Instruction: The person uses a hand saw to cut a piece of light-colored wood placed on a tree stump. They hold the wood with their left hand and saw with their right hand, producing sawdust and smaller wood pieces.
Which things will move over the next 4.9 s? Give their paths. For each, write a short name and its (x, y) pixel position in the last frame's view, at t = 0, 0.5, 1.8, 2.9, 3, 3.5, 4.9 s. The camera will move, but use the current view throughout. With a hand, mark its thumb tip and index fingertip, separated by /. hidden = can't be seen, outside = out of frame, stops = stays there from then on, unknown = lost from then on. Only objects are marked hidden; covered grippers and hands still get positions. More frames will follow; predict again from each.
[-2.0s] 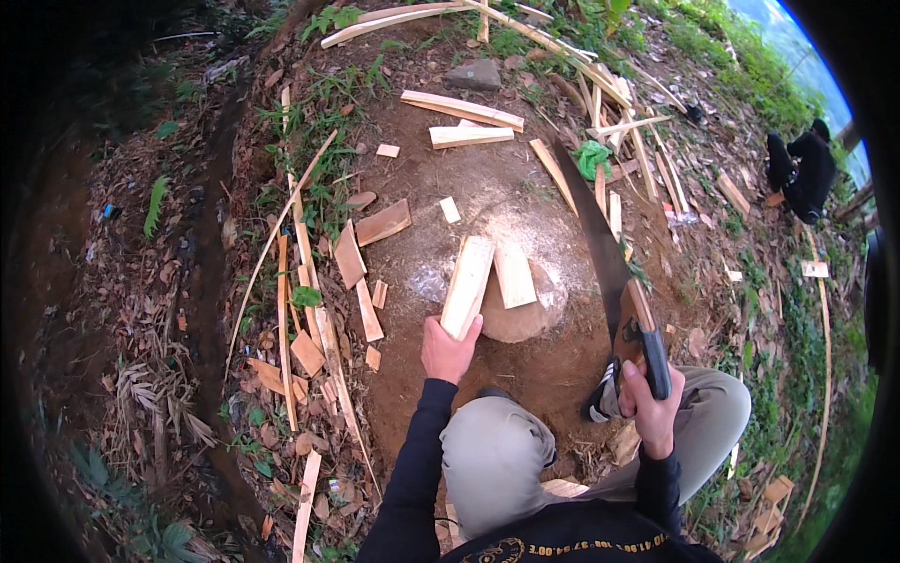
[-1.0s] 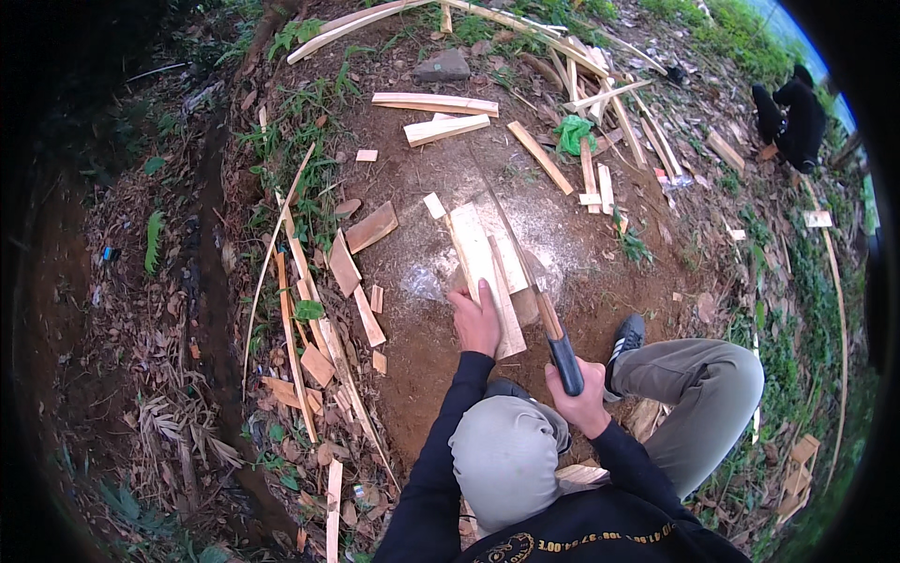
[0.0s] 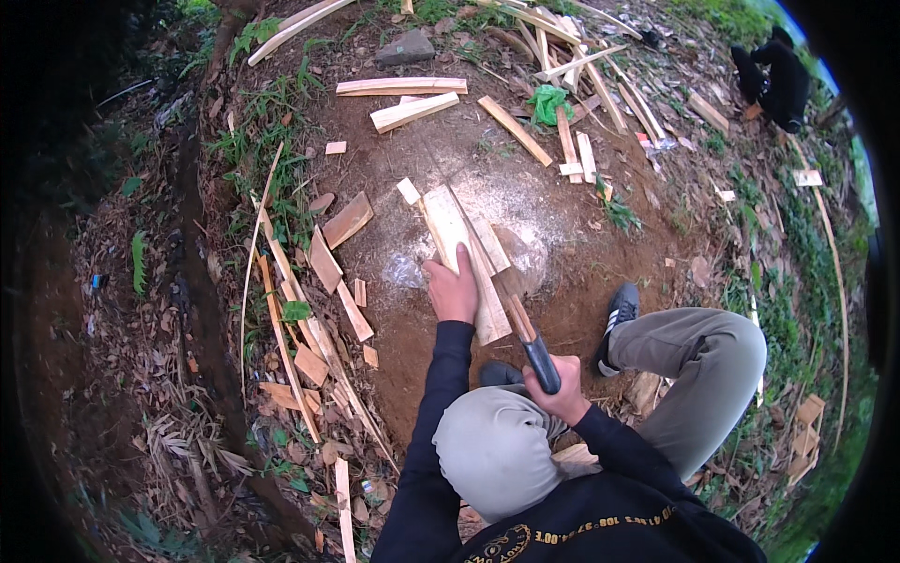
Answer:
long light-colored wooden plank: (465, 265) (464, 265) (457, 266) (460, 266) (461, 265) (412, 281) (471, 257)
left hand: (461, 245)/(438, 262) (452, 233)/(431, 251) (432, 224)/(426, 240) (436, 224)/(426, 241) (437, 223)/(427, 240) (381, 242)/(374, 253) (448, 218)/(438, 243)

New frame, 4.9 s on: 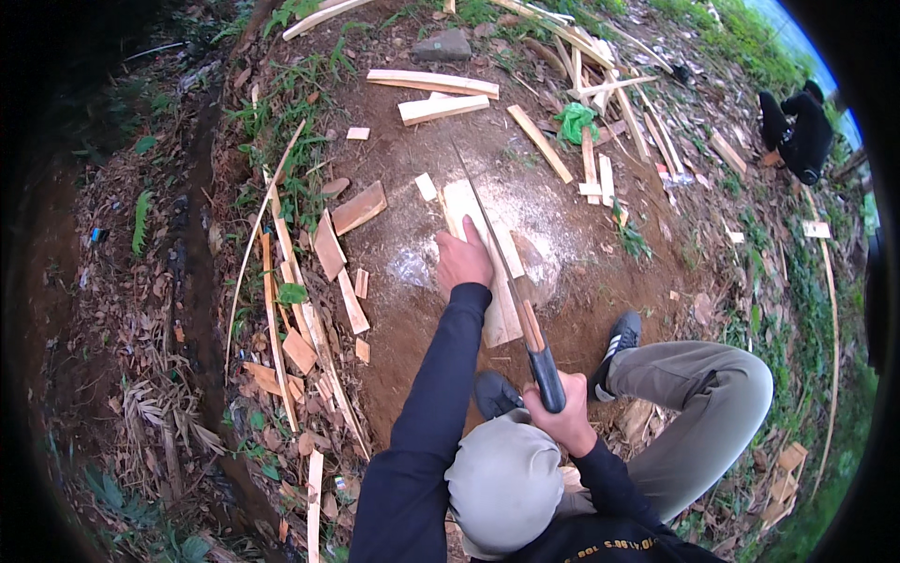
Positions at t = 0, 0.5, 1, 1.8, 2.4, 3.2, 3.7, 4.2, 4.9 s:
hand saw with wooden and black handle: (515, 289) (511, 269) (514, 283) (522, 287) (518, 255) (555, 267) (539, 279) (513, 258) (500, 251)
long light-colored wooden plank: (484, 262) (482, 261) (481, 262) (483, 261) (456, 258) (473, 268) (481, 267) (485, 265) (485, 261)
right hand: (528, 387)/(541, 395) (529, 374)/(545, 378) (531, 385)/(550, 390) (540, 411)/(563, 415) (504, 367)/(522, 368) (573, 382)/(588, 389) (556, 388)/(574, 396) (539, 371)/(560, 378) (529, 355)/(547, 364)

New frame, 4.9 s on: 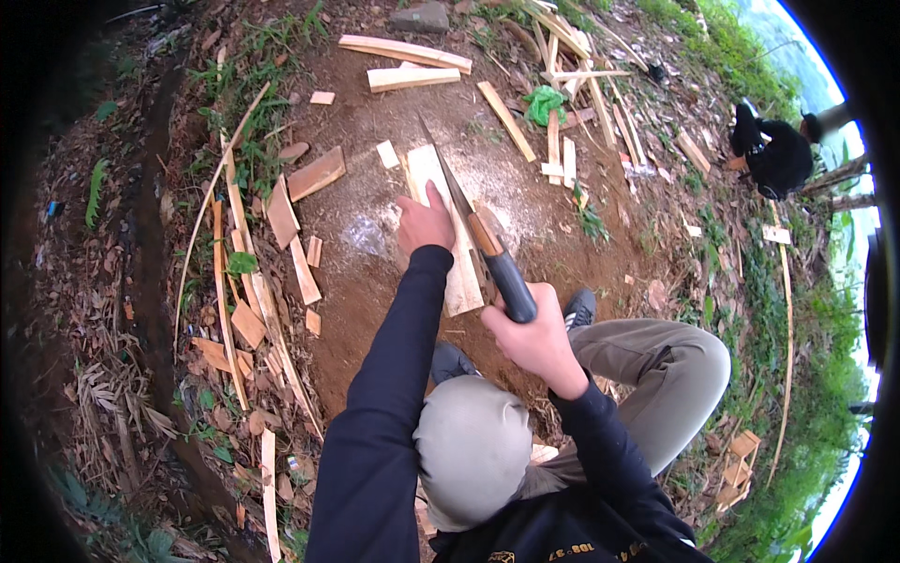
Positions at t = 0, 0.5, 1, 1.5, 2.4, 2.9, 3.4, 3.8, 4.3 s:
hand saw with wooden and black handle: (471, 215) (476, 249) (486, 255) (473, 201) (489, 261) (484, 244) (482, 212) (509, 218) (492, 237)
right hand: (496, 324)/(514, 334) (501, 366)/(520, 374) (504, 375)/(514, 371) (479, 313)/(496, 316) (503, 378)/(520, 384) (500, 361)/(521, 367) (494, 320)/(510, 328) (520, 327)/(533, 333) (508, 342)/(526, 348)

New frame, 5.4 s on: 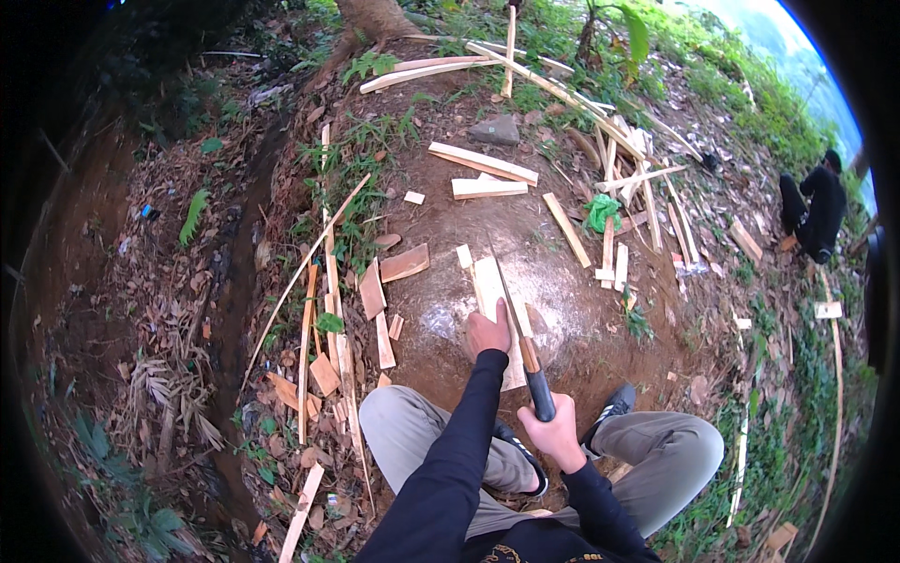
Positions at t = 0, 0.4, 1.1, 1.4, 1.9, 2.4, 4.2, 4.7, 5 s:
hand saw with wooden and black handle: (520, 331) (521, 327) (519, 327) (522, 335) (533, 333) (524, 312) (542, 350) (523, 330) (534, 353)
left hand: (502, 301)/(480, 318) (508, 298)/(483, 315) (512, 326)/(494, 278) (511, 328)/(492, 281) (502, 331)/(488, 282) (497, 332)/(485, 282) stops
right hand: (523, 410)/(538, 419) (531, 407)/(543, 416) (529, 408)/(542, 416) (530, 415)/(543, 423) (530, 412)/(545, 414) (524, 385)/(535, 390) (545, 440)/(554, 441) (524, 402)/(535, 408) (529, 435)/(539, 436)

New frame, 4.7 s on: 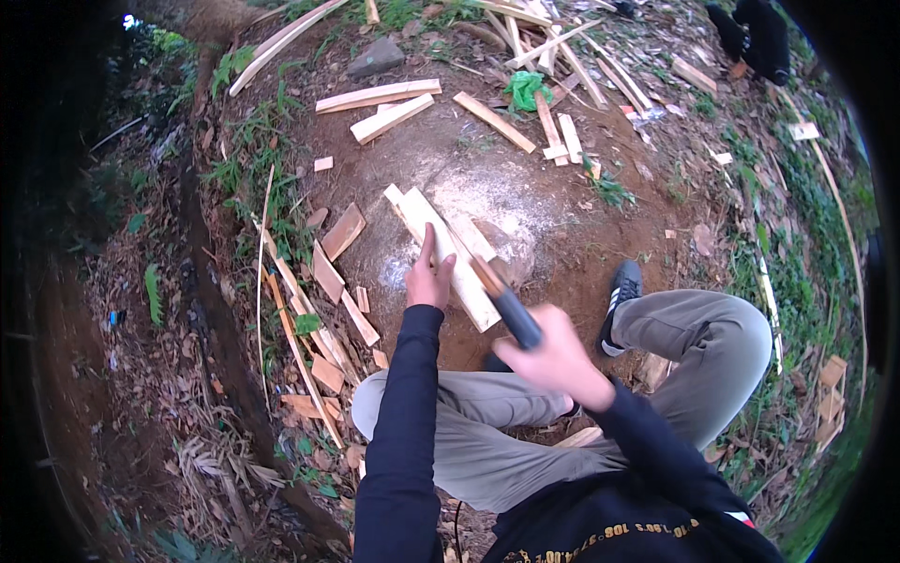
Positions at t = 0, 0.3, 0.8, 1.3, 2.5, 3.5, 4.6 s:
hand saw with wooden and black handle: (472, 259) (497, 281) (475, 250) (453, 225) (483, 260) (545, 264) (476, 229)
right hand: (507, 345)/(524, 344) (528, 381)/(541, 377) (503, 341)/(521, 340) (481, 318)/(490, 305) (523, 346)/(538, 344) (579, 372)/(592, 375) (514, 318)/(528, 323)

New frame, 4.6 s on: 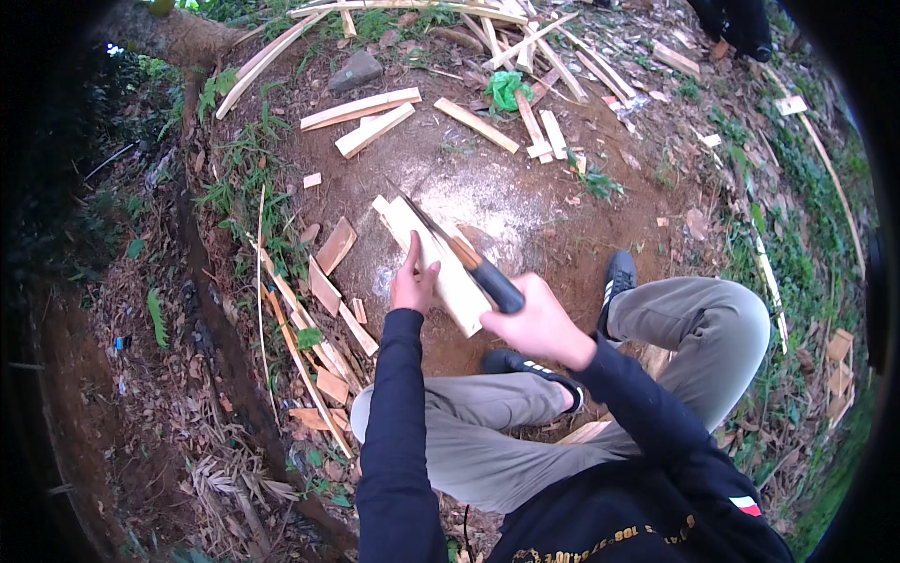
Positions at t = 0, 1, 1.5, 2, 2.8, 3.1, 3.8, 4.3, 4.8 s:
hand saw with wooden and black handle: (447, 239) (480, 296) (454, 265) (442, 251) (441, 262) (474, 280) (468, 285) stops
left hand: (438, 266)/(413, 231) (437, 268)/(410, 235) (442, 263)/(414, 232) (443, 261)/(417, 228) (442, 262)/(413, 230) (442, 259)/(416, 231) (417, 242)/(397, 220) stops
right hand: (492, 323)/(507, 326) (521, 388)/(543, 385) (497, 352)/(515, 351) (490, 339)/(514, 341) (485, 343)/(509, 343) (527, 374)/(551, 376) (521, 373)/(547, 373) (521, 378)/(543, 377) (520, 383)/(540, 380)

